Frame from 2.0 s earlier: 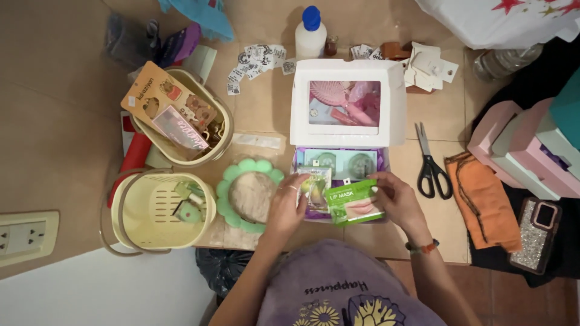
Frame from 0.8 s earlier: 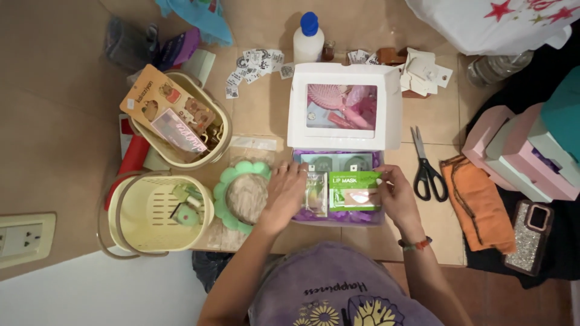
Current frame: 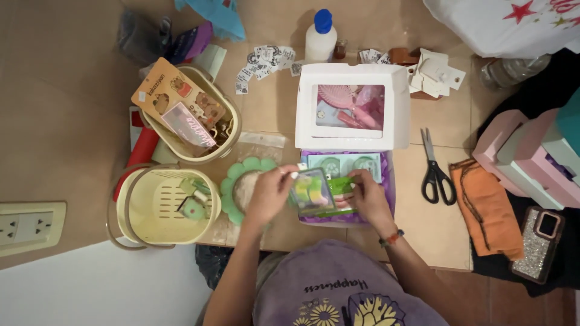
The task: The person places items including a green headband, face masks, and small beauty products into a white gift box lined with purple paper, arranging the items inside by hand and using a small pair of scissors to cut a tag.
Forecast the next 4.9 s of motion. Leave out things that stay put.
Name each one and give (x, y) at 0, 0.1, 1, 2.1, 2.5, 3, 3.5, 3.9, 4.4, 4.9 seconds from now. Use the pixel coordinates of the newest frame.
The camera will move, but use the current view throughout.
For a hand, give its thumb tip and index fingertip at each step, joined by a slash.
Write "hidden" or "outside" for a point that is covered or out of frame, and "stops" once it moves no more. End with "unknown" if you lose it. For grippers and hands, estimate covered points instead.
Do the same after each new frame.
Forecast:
green lip mask packet: (339, 197) (342, 197) (343, 199) (343, 200) (343, 200) (340, 201) (345, 196) (343, 200) (346, 203) (366, 206)
left hand: (293, 177)/(298, 171) (303, 180)/(309, 176) (306, 179)/(305, 179) (322, 227)/(324, 211) (214, 214)/(207, 200) (211, 202)/(180, 179) (210, 200)/(177, 180) (208, 202)/(176, 184) (208, 183)/(176, 182) (195, 190)/(178, 184)
right hand: (355, 188)/(349, 176) (353, 189)/(346, 176) (351, 194)/(347, 179) (364, 183)/(357, 166) (355, 196)/(348, 176) (347, 194)/(342, 174) (356, 186)/(342, 179) (350, 192)/(345, 173) (361, 208)/(356, 188) (396, 212)/(391, 197)

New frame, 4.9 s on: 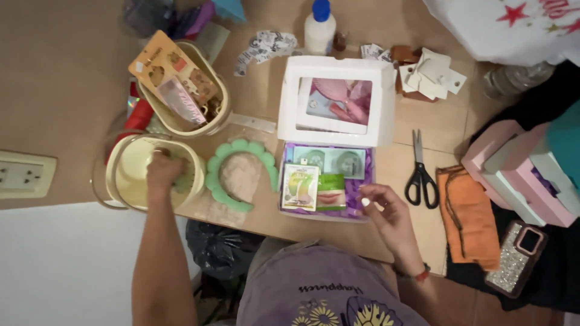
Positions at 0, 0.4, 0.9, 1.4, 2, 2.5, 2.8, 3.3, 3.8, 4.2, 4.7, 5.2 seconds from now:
mint green item in clear wrapper: hidden (248, 195) (358, 198) (362, 201) stops
green nail polish with white cap: hidden hidden (315, 167) (317, 187) hidden hidden hidden (329, 197) (301, 189) (321, 189) (308, 180) (298, 193)
green lip balm tube: hidden hidden (307, 178) (308, 188) (338, 182) (325, 181) (333, 196) (352, 181) (363, 180) (363, 186) (397, 186) (383, 190)
left hand: (181, 163)/(166, 156) (247, 171)/(225, 145) (320, 178)/(306, 156) (321, 196)/(316, 178) (338, 192)/(343, 171) (329, 186)/(333, 166) (346, 204)/(335, 157) (338, 200)/(334, 187) (308, 171)/(311, 176) (344, 195)/(345, 187) (311, 185)/(313, 174) (298, 174)/(309, 169)
right hand: (363, 203)/(361, 188) (366, 208)/(359, 191) (369, 213)/(363, 189) (363, 200)/(358, 183) (362, 206)/(359, 180) (365, 205)/(355, 182) (346, 197)/(343, 172) (368, 188)/(365, 178) (371, 193)/(377, 182) (376, 192)/(376, 178) (409, 182)/(411, 166) (392, 184)/(394, 168)

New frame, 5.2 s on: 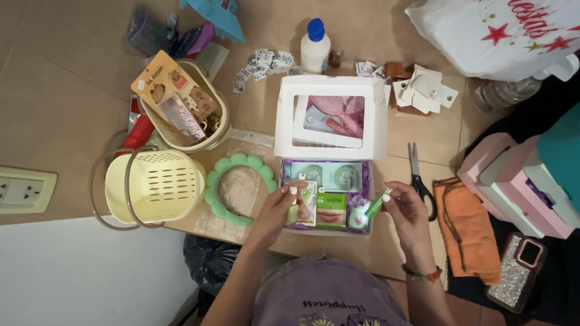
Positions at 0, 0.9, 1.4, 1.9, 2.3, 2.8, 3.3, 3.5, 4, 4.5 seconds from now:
green nail polish with white cap: (293, 208) (311, 184) (342, 181) (336, 193) (329, 206) (333, 220) (342, 216) (347, 215) (359, 213) (339, 221)
green lip balm tube: (377, 204) (353, 182) (372, 183) (358, 194) (361, 209) (349, 219) (358, 220) (362, 218) (371, 217) (356, 222)
left hand: (293, 189)/(304, 184) (308, 170)/(312, 161) (340, 167)/(343, 160) (335, 180)/(337, 173) (328, 192)/(329, 185) (331, 207)/(332, 197) (288, 187)/(290, 183) (286, 186)/(290, 181) (288, 186)/(291, 181) (339, 211)/(342, 196)
right hand: (386, 198)/(388, 182) (358, 175)/(358, 161) (375, 181)/(380, 162) (361, 188)/(364, 175) (366, 198)/(362, 187) (340, 222)/(341, 209) (344, 222)/(344, 206) (348, 219)/(348, 205) (359, 216)/(359, 207) (338, 226)/(344, 209)

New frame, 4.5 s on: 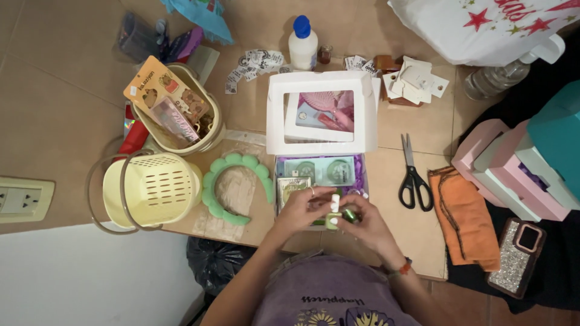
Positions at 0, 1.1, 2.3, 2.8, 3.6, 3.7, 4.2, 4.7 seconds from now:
green nail polish with white cap: (333, 215) (317, 211) (342, 174) (346, 170) (356, 171) (355, 172) (346, 175) (342, 174)
green lip balm tube: (350, 216) (339, 211) (355, 175) (356, 165) (369, 164) (369, 164) (359, 162) (365, 175)
left hand: (332, 206)/(335, 190) (315, 204)/(316, 191) (339, 166)/(335, 156) (342, 159)/(337, 152) (330, 173)/(338, 161) (318, 173)/(327, 162) (336, 186)/(339, 171) (341, 183)/(338, 167)
right hand: (332, 220)/(338, 203) (342, 201)/(335, 190) (352, 164)/(352, 157) (349, 165)/(342, 150) (355, 168)/(354, 155) (355, 169)/(353, 156) (346, 169)/(343, 158) (366, 163)/(350, 148)

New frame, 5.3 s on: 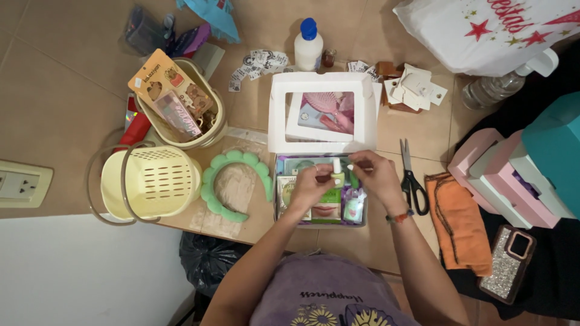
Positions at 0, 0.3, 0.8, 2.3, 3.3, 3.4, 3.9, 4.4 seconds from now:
green lip mask packet: (325, 206) (325, 206) (325, 206) (325, 206) (325, 206) (325, 206) (325, 206) (306, 201)
silver avocado mask sachet: (290, 197) (290, 197) (290, 197) (290, 197) (298, 186) (299, 187) (297, 189) (352, 212)
green nail polish with white cap: (338, 175) (338, 174) (337, 172) (328, 206) (329, 211) stops
green lip balm tube: (353, 177) (348, 179) (348, 178) (337, 211) stops
left hand: (338, 182)/(335, 167) (341, 180)/(336, 171) (340, 184)/(337, 167) (329, 224)/(324, 206) (281, 171)/(284, 163) (278, 171)/(282, 163) (285, 189)/(282, 186) (297, 202)/(294, 192)
right hand: (352, 167)/(350, 155) (345, 168)/(346, 160) (343, 167)/(344, 160) (334, 202)/(335, 189) (310, 176)/(311, 170) (309, 175)/(310, 167) (309, 175)/(306, 166) (336, 187)/(324, 186)

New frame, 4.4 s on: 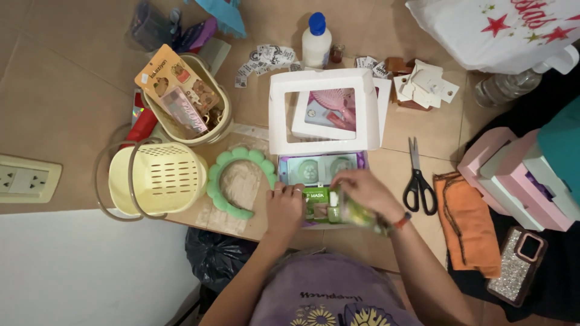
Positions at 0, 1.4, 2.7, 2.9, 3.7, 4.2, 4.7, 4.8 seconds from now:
green lip mask packet: (314, 204) (309, 212) (322, 221) stops
silver avocado mask sachet: (359, 212) (350, 224) (303, 194) (304, 195) (298, 190) (302, 199) stops
green nail polish with white cap: (333, 209) (333, 209) (333, 209) (333, 209) (336, 216) (338, 220) (352, 211) (353, 212)
left hand: (303, 201)/(300, 190) (293, 212)/(293, 201) (300, 219)/(295, 183) (299, 214)/(294, 183) (324, 194)/(325, 191) (321, 196)/(322, 197) (328, 199)/(328, 200) (333, 199)/(332, 198)
right hand: (343, 186)/(331, 185) (333, 201)/(331, 199) (326, 185)/(316, 170) (342, 188)/(335, 177) (335, 197)/(340, 192) (330, 205)/(337, 197) (352, 195)/(354, 190) (355, 195)/(356, 190)

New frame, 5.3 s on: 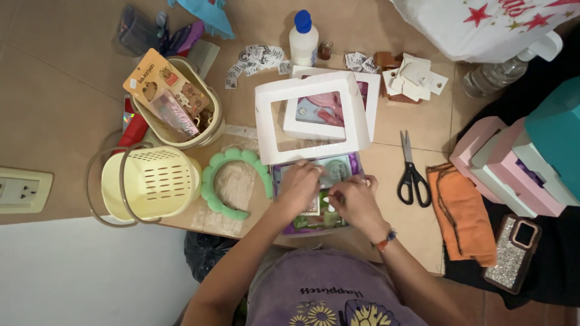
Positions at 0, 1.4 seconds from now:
green nail polish with white cap: (332, 214) (319, 214)
left hand: (318, 184)/(321, 176) (304, 209)/(306, 193)

